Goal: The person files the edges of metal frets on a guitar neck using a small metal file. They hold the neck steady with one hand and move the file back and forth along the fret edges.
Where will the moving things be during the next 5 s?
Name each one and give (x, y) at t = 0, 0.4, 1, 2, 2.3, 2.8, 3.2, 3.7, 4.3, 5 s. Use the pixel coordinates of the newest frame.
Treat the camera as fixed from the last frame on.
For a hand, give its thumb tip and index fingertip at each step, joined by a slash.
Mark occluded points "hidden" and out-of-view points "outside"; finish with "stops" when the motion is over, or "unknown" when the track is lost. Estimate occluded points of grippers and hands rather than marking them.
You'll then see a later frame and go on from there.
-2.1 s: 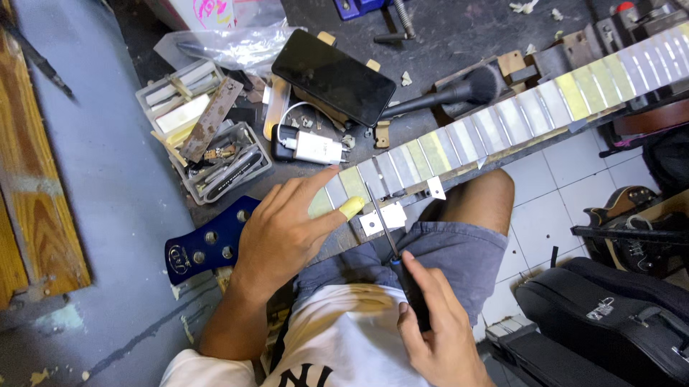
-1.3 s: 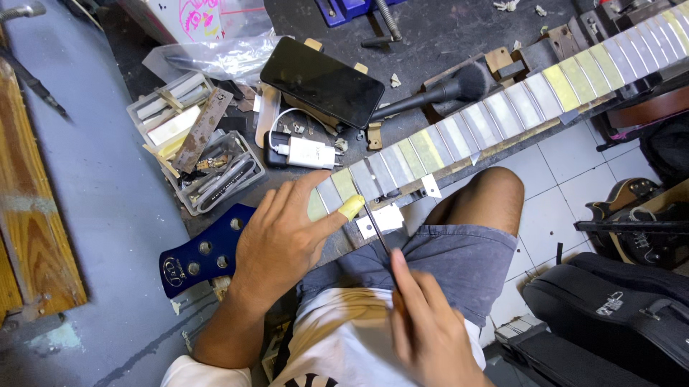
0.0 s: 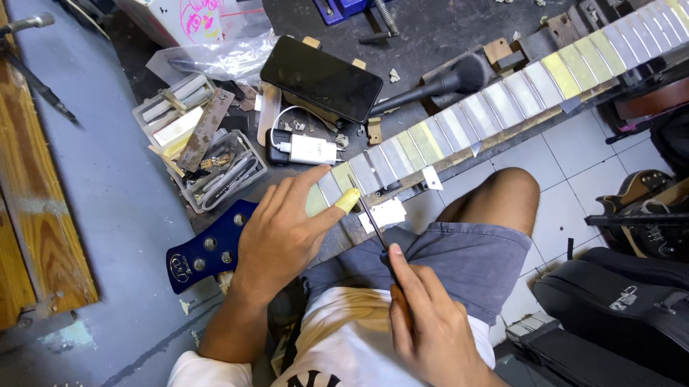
small metal file with black and blue handle: (385, 250) (390, 253) (373, 216) (374, 223) (387, 247) (383, 238) (377, 236) (390, 251) (392, 249) (377, 224)
left hand: (334, 205)/(343, 205) (318, 210)/(345, 204) (318, 217)/(346, 206) (321, 211)/(348, 203) (330, 210)/(339, 212) (323, 217)/(343, 205) (329, 210)/(339, 211) (330, 213)/(347, 199) (327, 212)/(347, 197) (332, 217)/(343, 205)
right hand: (397, 295)/(395, 248) (403, 298)/(400, 255) (391, 265)/(389, 223) (394, 282)/(393, 223) (401, 297)/(395, 252) (393, 288)/(384, 237) (390, 289)/(383, 243) (402, 301)/(401, 254) (402, 290)/(398, 244) (395, 289)/(390, 226)

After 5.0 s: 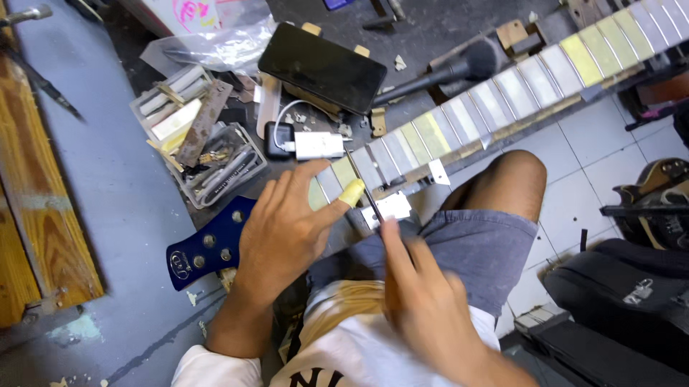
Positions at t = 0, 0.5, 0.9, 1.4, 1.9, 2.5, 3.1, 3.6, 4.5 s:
small metal file with black and blue handle: (380, 220) (391, 243) (393, 241) (389, 242) (397, 254) (396, 255) (373, 209) (381, 223) (383, 228)
right hand: (398, 287)/(394, 224) (406, 292)/(406, 245) (405, 284)/(401, 232) (401, 303)/(397, 252) (405, 309)/(394, 254) (405, 309)/(401, 262) (388, 291)/(386, 220) (393, 272)/(392, 219) (392, 286)/(394, 231)

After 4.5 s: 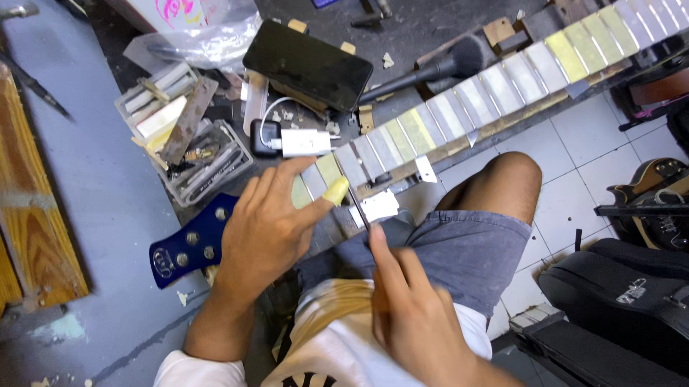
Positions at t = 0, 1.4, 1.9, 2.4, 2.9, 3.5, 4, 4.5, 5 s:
small metal file with black and blue handle: (367, 226) (358, 217) (385, 199) (412, 241) (384, 239) (359, 200) (371, 217) (369, 201) (386, 250)
left hand: (306, 213)/(329, 201) (315, 206)/(325, 205) (332, 203)/(325, 200) (300, 201)/(334, 197) (304, 205)/(327, 204) (310, 206)/(333, 199) (316, 203)/(340, 189) (314, 204)/(328, 199) (322, 201)/(330, 193)
right hand: (378, 285)/(379, 228) (394, 244)/(378, 212) (419, 234)/(400, 205) (423, 285)/(426, 240) (401, 283)/(400, 237) (377, 256)/(370, 210) (381, 267)/(375, 219) (382, 240)/(379, 198) (404, 288)/(394, 252)

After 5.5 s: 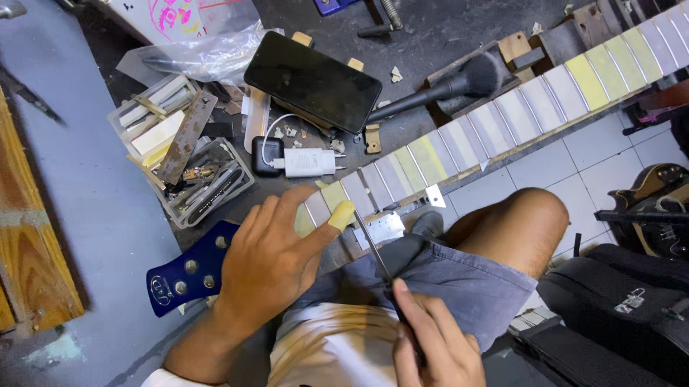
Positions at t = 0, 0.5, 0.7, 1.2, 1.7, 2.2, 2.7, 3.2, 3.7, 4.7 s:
small metal file with black and blue handle: (389, 279) (388, 276) (363, 227) (360, 222) (367, 233) (365, 230) (365, 239) (392, 259) (442, 278) (568, 109)
small dark grey sandpaper piece: hidden hidden hidden hidden hidden hidden hidden hidden (411, 255) (579, 53)
left hand: (317, 235)/(337, 220) (319, 238)/(337, 228) (317, 235)/(337, 226) (323, 235)/(336, 226) (323, 235)/(338, 227) (324, 233)/(337, 228) (322, 234)/(334, 229) (327, 233)/(327, 237) stops
right hand: (412, 318)/(399, 275) (408, 312)/(397, 272) (379, 283)/(377, 227) (379, 278)/(377, 223) (388, 288)/(387, 233) (376, 288)/(381, 228) (377, 287)/(384, 232) (410, 256)/(408, 235) (438, 251)/(430, 236) (607, 87)/(605, 78)

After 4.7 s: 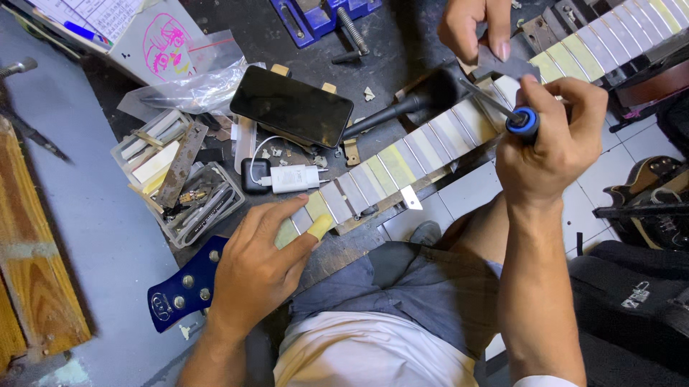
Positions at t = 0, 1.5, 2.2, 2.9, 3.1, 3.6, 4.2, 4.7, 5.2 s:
small metal file with black and blue handle: (506, 112) (367, 274) (356, 261) (355, 260) (373, 286) (369, 280) (350, 253) (359, 258) (370, 279)
left hand: (307, 239)/(308, 242) (305, 246)/(308, 246) (301, 245)/(313, 240) (302, 247)/(316, 238) (288, 245)/(327, 227) (301, 243)/(319, 243) (299, 242)/(318, 236) (290, 249)/(318, 235) (294, 239)/(323, 227)
right hand: (535, 91)/(529, 83) (386, 316)/(370, 279) (369, 307)/(359, 261) (373, 301)/(364, 258) (386, 327)/(374, 288) (390, 310)/(379, 280) (366, 293)/(358, 251) (364, 305)/(353, 261) (395, 311)/(379, 281)

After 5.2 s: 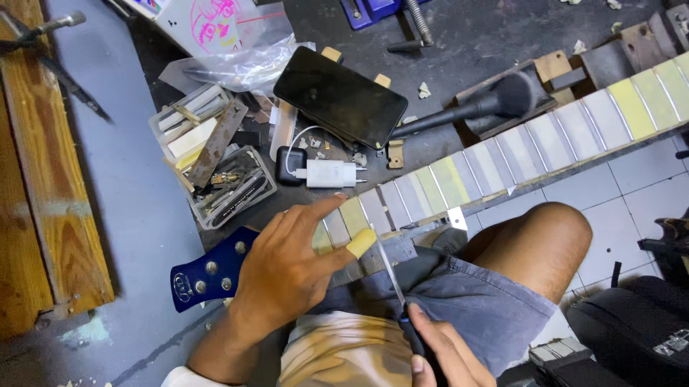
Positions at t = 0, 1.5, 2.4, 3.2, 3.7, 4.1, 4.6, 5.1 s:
small metal file with black and blue handle: (403, 303) (377, 241) (388, 260) (391, 285) (390, 288) (380, 256) (380, 256) (394, 289)
left hand: (326, 244)/(358, 238) (335, 248)/(343, 248) (336, 248)/(349, 247) (344, 242)/(354, 243) (342, 248)/(347, 247) (327, 249)/(356, 240) (333, 242)/(356, 239) (334, 239)/(356, 232)
right hand: (427, 346)/(411, 306) (387, 292)/(387, 234) (404, 307)/(401, 256) (417, 336)/(406, 295) (398, 337)/(396, 287) (386, 322)/(385, 266) (386, 325)/(383, 265) (411, 341)/(403, 293)

